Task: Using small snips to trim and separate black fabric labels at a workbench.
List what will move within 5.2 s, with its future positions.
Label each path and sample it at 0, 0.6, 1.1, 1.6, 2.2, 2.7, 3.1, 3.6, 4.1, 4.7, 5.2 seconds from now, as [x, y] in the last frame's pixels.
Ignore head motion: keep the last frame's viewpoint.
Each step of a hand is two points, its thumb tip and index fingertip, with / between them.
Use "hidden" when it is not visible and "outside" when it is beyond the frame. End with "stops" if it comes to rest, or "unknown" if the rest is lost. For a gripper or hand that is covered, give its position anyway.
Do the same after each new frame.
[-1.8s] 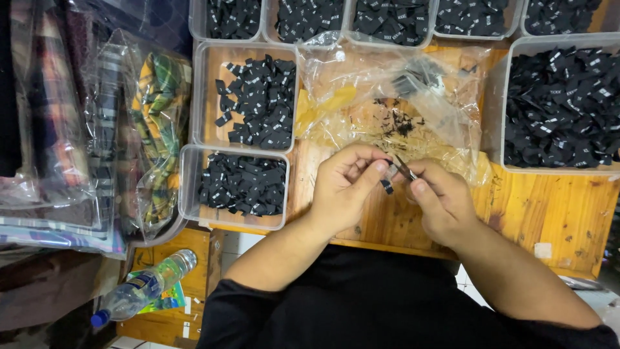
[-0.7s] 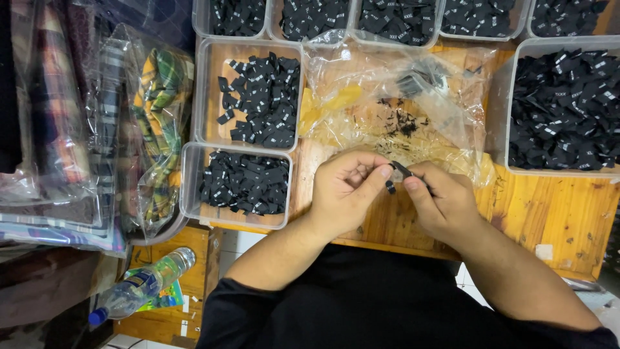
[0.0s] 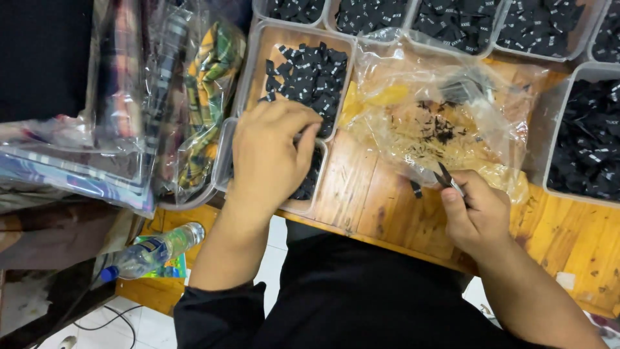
small black thread snips: [451, 184] [462, 187] [467, 184] [481, 180] [470, 180] [470, 181] [456, 176] [440, 174] stops
black fabric label: [417, 189] [418, 192] [410, 194] [436, 162] [440, 170] [438, 171] [422, 157] [425, 164] stops
left hand: [315, 125]/[318, 124] [418, 201]/[420, 185] [421, 206]/[420, 203] [428, 159]/[434, 154] [423, 159]/[438, 146] [438, 172]/[442, 159] [420, 159]/[424, 151] [424, 166]/[428, 160] stops
right hand: [449, 191]/[440, 180] [459, 191]/[452, 183] [466, 185]/[452, 184] [460, 173]/[462, 157] [451, 172]/[450, 168] [448, 175]/[448, 171] [451, 178]/[436, 175] [449, 178]/[434, 184] [444, 181]/[432, 186] [444, 181]/[432, 190] [447, 179]/[435, 190]

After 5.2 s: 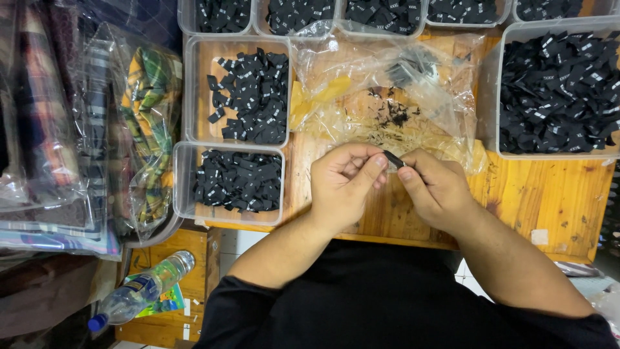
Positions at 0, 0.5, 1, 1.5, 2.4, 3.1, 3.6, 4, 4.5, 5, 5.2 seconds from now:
small black thread snips: [398, 162] [400, 164] [400, 162] [400, 162] [407, 165] [418, 169] [422, 170] stops
black fabric label: [386, 155] [386, 157] [387, 156] [384, 154] [386, 165] [397, 165] stops
left hand: [380, 156]/[382, 152] [384, 160]/[385, 156] [382, 160]/[383, 155] [379, 158]/[381, 149] [382, 159]/[377, 152] [386, 162]/[388, 157] [389, 165]/[391, 160] [393, 167]/[398, 159] stops
right hand: [406, 164]/[398, 176] [405, 165]/[398, 174] [404, 161]/[397, 173] [405, 163]/[397, 173] [408, 166]/[401, 171] [402, 165]/[406, 163] stops

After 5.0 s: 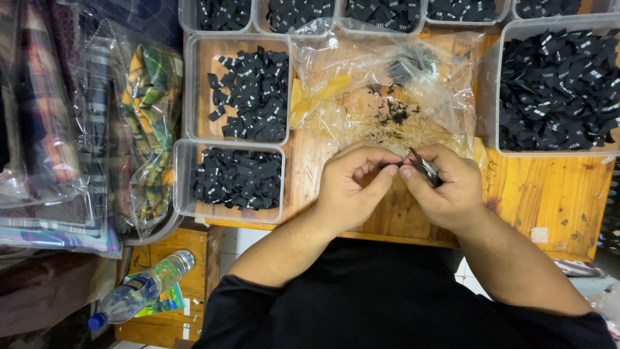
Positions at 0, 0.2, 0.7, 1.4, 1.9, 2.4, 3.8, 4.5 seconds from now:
small black thread snips: [424, 168] [424, 167] [422, 167] [420, 168] [421, 167] [420, 167] [403, 161] [403, 164]
black fabric label: [399, 163] [399, 163] [399, 164] [398, 164] [398, 164] [398, 163] [383, 152] [383, 156]
left hand: [396, 165]/[398, 158] [396, 164]/[399, 158] [393, 164]/[397, 158] [393, 164]/[395, 158] [394, 165]/[396, 160] [391, 163]/[393, 157] [379, 152]/[381, 144] [378, 156]/[380, 148]
right hand: [407, 164]/[406, 162] [407, 162]/[407, 161] [405, 163]/[404, 161] [403, 164]/[403, 163] [402, 163]/[403, 163] [403, 163]/[403, 164] [402, 161]/[394, 163] [403, 163]/[396, 171]

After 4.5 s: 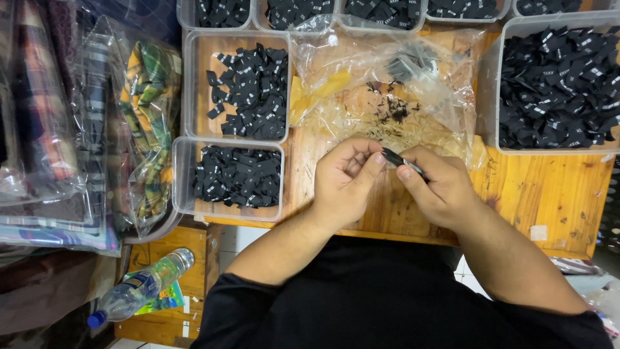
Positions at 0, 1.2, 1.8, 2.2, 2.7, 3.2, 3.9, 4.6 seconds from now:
left hand: [379, 154]/[381, 147] [381, 155]/[382, 148] [381, 155]/[382, 149] [382, 156]/[383, 151] [383, 159]/[384, 153] [384, 162]/[384, 158] [389, 162]/[388, 162] [392, 162]/[390, 164]

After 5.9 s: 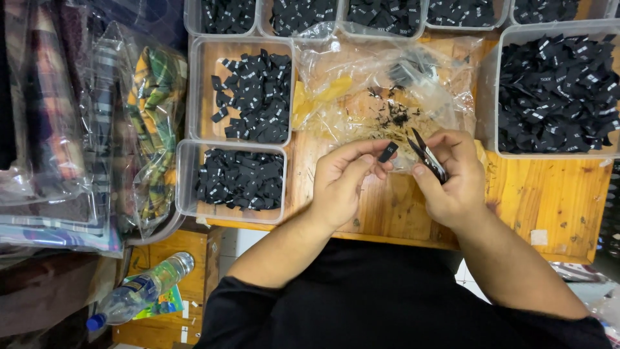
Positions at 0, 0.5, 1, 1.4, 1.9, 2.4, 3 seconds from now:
small black thread snips: [429, 158] [440, 158] [434, 163] [430, 167] [501, 161] [535, 100] [514, 93]
black fabric label: [387, 152] [396, 195] hidden hidden hidden hidden hidden
left hand: [370, 156]/[384, 141] [390, 195]/[391, 187] [274, 21]/[281, 19] [287, 24]/[287, 14] [432, 189]/[439, 170] [429, 162]/[436, 154] [425, 162]/[432, 155]
right hand: [419, 165]/[432, 143] [431, 164]/[444, 143] [424, 168]/[436, 149] [421, 175]/[432, 151] [480, 149]/[484, 132] [532, 112]/[537, 98] [503, 104]/[514, 78]

